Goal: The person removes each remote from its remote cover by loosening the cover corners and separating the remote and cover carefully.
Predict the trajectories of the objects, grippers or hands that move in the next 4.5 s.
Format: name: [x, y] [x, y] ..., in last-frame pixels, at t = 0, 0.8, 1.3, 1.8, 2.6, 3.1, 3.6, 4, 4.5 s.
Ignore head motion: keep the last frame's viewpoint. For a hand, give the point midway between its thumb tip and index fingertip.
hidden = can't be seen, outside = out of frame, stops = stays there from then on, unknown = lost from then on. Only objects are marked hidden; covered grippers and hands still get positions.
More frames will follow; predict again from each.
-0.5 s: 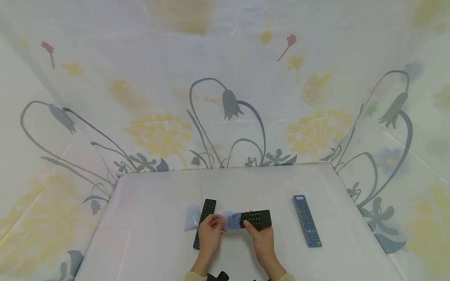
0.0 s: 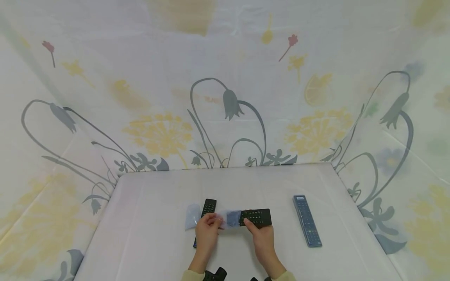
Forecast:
short black remote control: [250, 218] [249, 216] [249, 216] [249, 216] [253, 215] [268, 213] [264, 215] [255, 218] [251, 221]
short translucent blue remote cover: [226, 219] [221, 216] [220, 216] [218, 216] [217, 216] [207, 215] [211, 214] [218, 220] [223, 223]
left hand: [222, 216] [218, 213] [216, 213] [214, 213] [211, 213] [200, 212] [205, 209] [216, 208] [225, 214]
right hand: [250, 213] [250, 212] [250, 212] [250, 212] [255, 212] [270, 209] [268, 209] [261, 216] [257, 219]

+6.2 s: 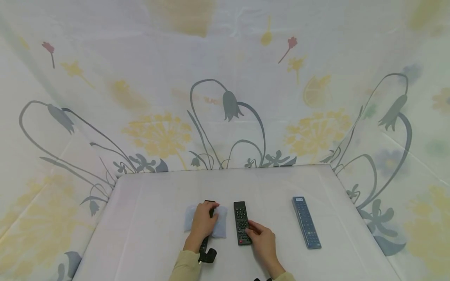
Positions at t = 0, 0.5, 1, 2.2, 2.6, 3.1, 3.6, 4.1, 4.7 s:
long black remote control with white label: [306, 222] [306, 222] [306, 222] [305, 219] [305, 219] [297, 220] [280, 220] [267, 224] [264, 224]
long translucent blue remote cover: [306, 222] [306, 222] [306, 222] [305, 219] [305, 219] [297, 220] [280, 220] [267, 224] [264, 224]
left hand: [220, 208] [220, 209] [219, 209] [226, 217] [234, 217] [237, 213] [240, 210] [246, 205] [249, 205]
right hand: [249, 224] [248, 225] [256, 220] [303, 215] [305, 220] [298, 220] [282, 218] [272, 220] [268, 222]

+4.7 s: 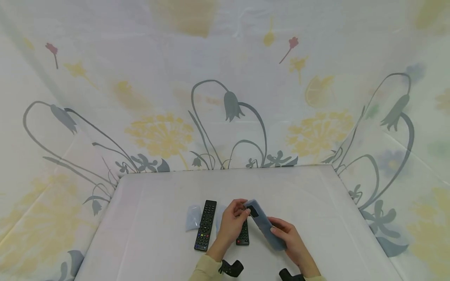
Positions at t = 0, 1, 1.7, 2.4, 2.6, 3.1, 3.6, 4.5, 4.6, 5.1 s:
long black remote control with white label: [265, 224] [264, 214] stops
left hand: [250, 205] [262, 205] [267, 203] [266, 202] [263, 202] [261, 201] [265, 201] stops
right hand: [269, 222] [269, 208] [271, 206] [271, 202] stops

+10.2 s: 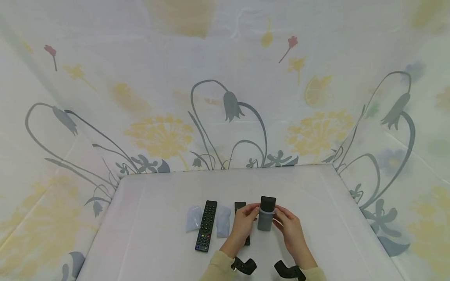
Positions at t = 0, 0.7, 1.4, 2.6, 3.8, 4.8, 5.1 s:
left hand: [261, 204] [262, 207] [262, 205] [262, 210] [261, 214] stops
right hand: [276, 206] [277, 208] [277, 208] [276, 211] [274, 216] [273, 218] [274, 219]

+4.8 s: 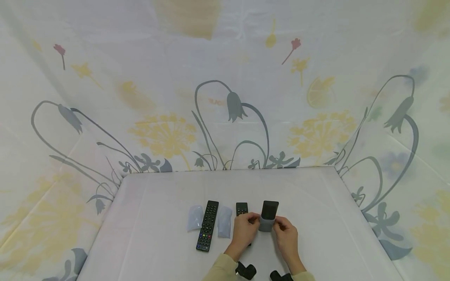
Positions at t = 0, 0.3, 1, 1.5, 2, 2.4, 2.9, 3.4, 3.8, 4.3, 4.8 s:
long black remote control with white label: [268, 215] [268, 215] [268, 214] [268, 214] [268, 215] [268, 213] [267, 214] [267, 214] [268, 213] [274, 209] [281, 210]
long translucent blue remote cover: [266, 225] [267, 225] [266, 225] [266, 225] [266, 225] [267, 224] [267, 224] [266, 224] [264, 225] [264, 221] [263, 213]
right hand: [275, 219] [275, 220] [275, 221] [275, 221] [275, 222] [275, 222] [275, 220] [275, 217] [273, 213] [276, 210] [276, 209]

